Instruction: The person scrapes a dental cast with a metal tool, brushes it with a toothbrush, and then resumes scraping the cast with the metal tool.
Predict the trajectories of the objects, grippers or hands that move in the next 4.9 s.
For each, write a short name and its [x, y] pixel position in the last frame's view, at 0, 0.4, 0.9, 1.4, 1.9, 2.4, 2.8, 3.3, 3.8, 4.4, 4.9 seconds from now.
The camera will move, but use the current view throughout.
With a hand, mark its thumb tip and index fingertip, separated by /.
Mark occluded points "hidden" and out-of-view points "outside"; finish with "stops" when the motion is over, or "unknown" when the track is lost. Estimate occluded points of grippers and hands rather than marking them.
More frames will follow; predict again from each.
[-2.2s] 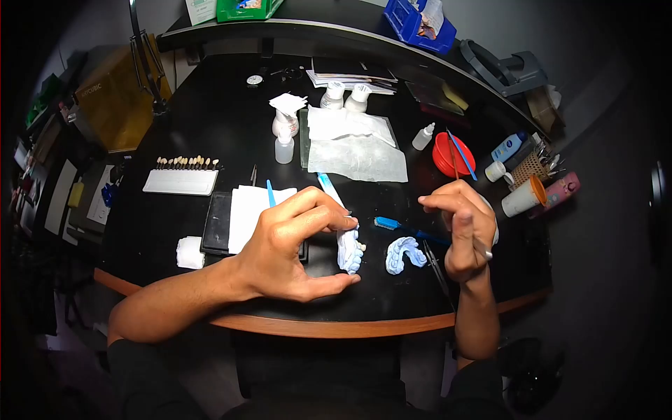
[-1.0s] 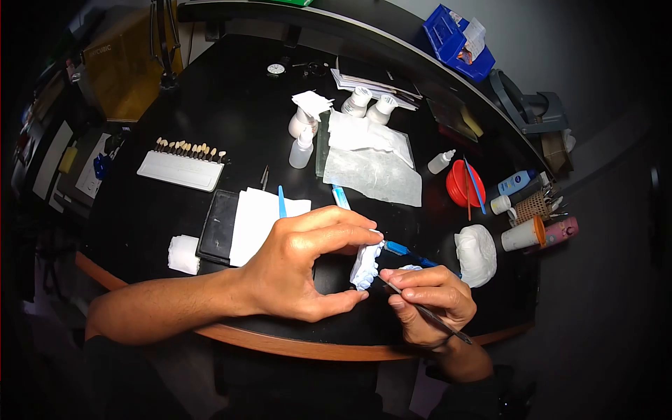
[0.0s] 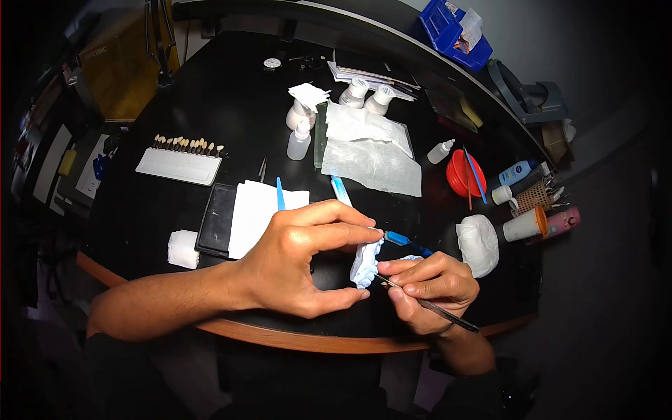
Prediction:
light blue dental cast: [365, 262] [367, 263] [386, 272] [371, 282] [365, 257] [388, 269] [436, 228] [439, 220] [436, 218] [430, 227] [442, 226]
metal scalpel: [426, 303] [430, 303] [431, 288] [431, 273] [431, 260] [438, 266] [473, 245] [463, 238] [451, 243] [446, 250] [457, 253]
left hand: [358, 291]/[377, 238] [359, 294]/[379, 241] [366, 289]/[383, 252] [368, 300]/[384, 265] [352, 276]/[379, 229] [358, 281]/[423, 248] [343, 415]/[370, 398] [225, 395]/[214, 391] [263, 353]/[249, 348] [262, 343]/[248, 339] [260, 348]/[247, 344]
right hand: [389, 291]/[402, 291] [394, 291]/[409, 292] [453, 279]/[446, 242] [478, 267]/[429, 238] [406, 238]/[405, 229] [398, 260]/[396, 238] [444, 226]/[442, 212] [444, 219]/[440, 209] [432, 225]/[436, 214] [424, 237]/[432, 222] [438, 237]/[444, 220]

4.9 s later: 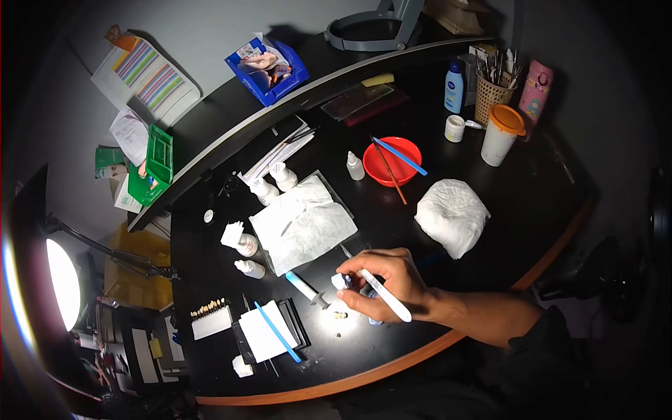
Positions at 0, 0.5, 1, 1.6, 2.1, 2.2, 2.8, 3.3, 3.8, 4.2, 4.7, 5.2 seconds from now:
light blue dental cast: [342, 281] [342, 278] [342, 280] [343, 279] [342, 274] [342, 277] [333, 303] [327, 311] [309, 309] [313, 315] [317, 321] [317, 322]
metal scalpel: [378, 287] [379, 284] [379, 287] [379, 284] [382, 279] [383, 278] [374, 282] [367, 297] [368, 303] [355, 323] [363, 337] [366, 344]
left hand: [340, 394]/[333, 395] [341, 400]/[334, 401] [345, 403]/[337, 404] [348, 409]/[340, 410] [355, 414]/outside [360, 416]/outside [318, 381]/[302, 368] [333, 327]/[318, 294] [320, 327]/[302, 288] [326, 336]/[306, 293] [325, 344]/[317, 297] [330, 345]/[315, 300]
right hand: [343, 293]/[343, 274] [344, 290]/[344, 271] [345, 293]/[344, 273] [344, 290]/[344, 271] [343, 283]/[343, 268] [340, 285]/[341, 268] [333, 299]/[334, 284] [325, 309]/[328, 295] [334, 299]/[334, 282] [329, 322]/[322, 311] [333, 329]/[330, 327] [338, 332]/[338, 335]

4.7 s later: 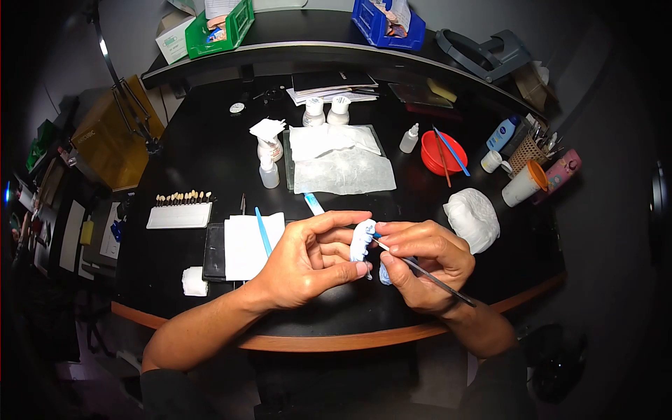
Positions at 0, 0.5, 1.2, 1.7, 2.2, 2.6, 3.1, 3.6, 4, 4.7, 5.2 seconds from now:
light blue dental cast: [362, 243] [362, 244] [364, 255] stops
metal scalpel: [422, 271] [423, 280] [431, 285] [436, 282] [435, 283] [432, 283] [431, 283] [433, 284] [432, 283] [435, 284] [438, 281]
left hand: [365, 272]/[370, 218] [369, 276]/[369, 219] [362, 276]/[377, 226] [361, 282]/[379, 228] stops
right hand: [383, 257]/[390, 249] [387, 262]/[396, 260] [388, 265]/[398, 266] [395, 266]/[409, 264] [391, 267]/[404, 266] [388, 264]/[401, 266] [388, 265]/[400, 268] [391, 265]/[403, 267] stops

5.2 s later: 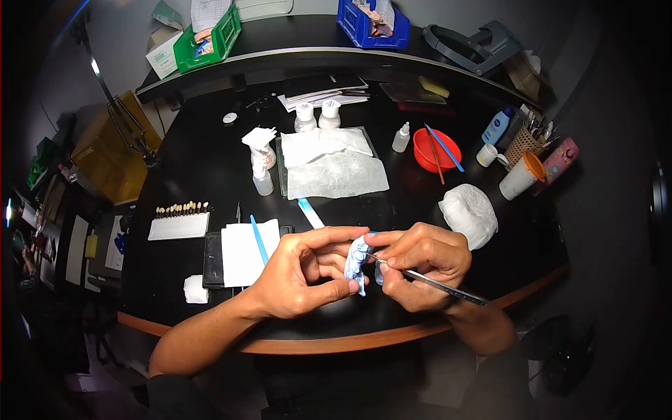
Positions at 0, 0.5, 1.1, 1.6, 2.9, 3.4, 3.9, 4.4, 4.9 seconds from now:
light blue dental cast: [357, 261] [357, 261] [356, 261] [357, 262] [355, 262] [357, 262] [353, 255] [337, 242] [347, 252]
metal scalpel: [428, 280] [430, 279] [429, 278] [429, 280] [428, 282] [426, 281] [427, 278] [415, 294] [423, 273]
left hand: [355, 286]/[368, 231] [355, 288]/[368, 230] [355, 290]/[366, 231] [354, 290]/[368, 232] [356, 290]/[365, 232] [357, 292]/[366, 232] [360, 284]/[355, 228] [355, 265]/[329, 218] [361, 273]/[341, 230]

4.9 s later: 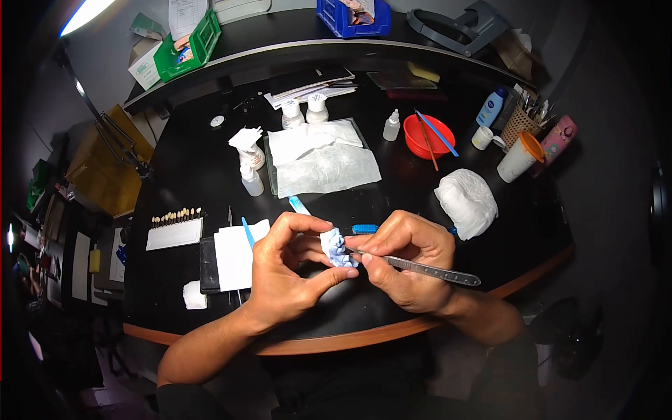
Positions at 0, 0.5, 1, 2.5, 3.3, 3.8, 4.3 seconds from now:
left hand: [353, 270]/[328, 227] [350, 269]/[334, 228] [348, 267]/[335, 221] [345, 269]/[339, 214] stops

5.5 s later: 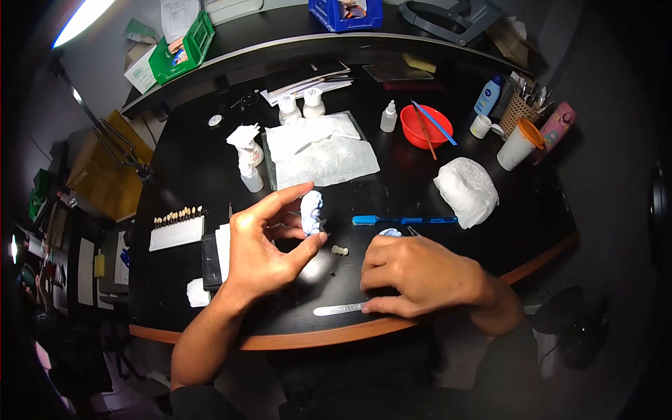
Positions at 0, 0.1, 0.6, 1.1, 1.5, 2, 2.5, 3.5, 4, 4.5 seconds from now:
light blue dental cast: [312, 213] [315, 216] [328, 225] [321, 226] [322, 232] [316, 232] [315, 233] [315, 231] [321, 227] [330, 231]
blue toothbrush: [404, 220] [404, 220] [385, 213] [370, 218] [370, 222] [368, 220] [368, 219] [372, 219] [379, 221] [393, 212]
left hand: [318, 237]/[312, 187] [325, 239]/[317, 189] [333, 253]/[329, 199] [336, 246]/[312, 210] [342, 245]/[304, 219] [336, 237]/[293, 222] [338, 241]/[293, 223] [337, 244]/[295, 219] [338, 250]/[316, 212] [338, 258]/[329, 206]
right hand: [369, 306]/[374, 289] [381, 264]/[381, 258] [397, 215]/[385, 205] [381, 224]/[362, 212] [383, 227]/[365, 218] [380, 228]/[363, 217] [379, 228]/[363, 215] [383, 227]/[367, 215] [390, 223]/[379, 215] [402, 217]/[394, 208]

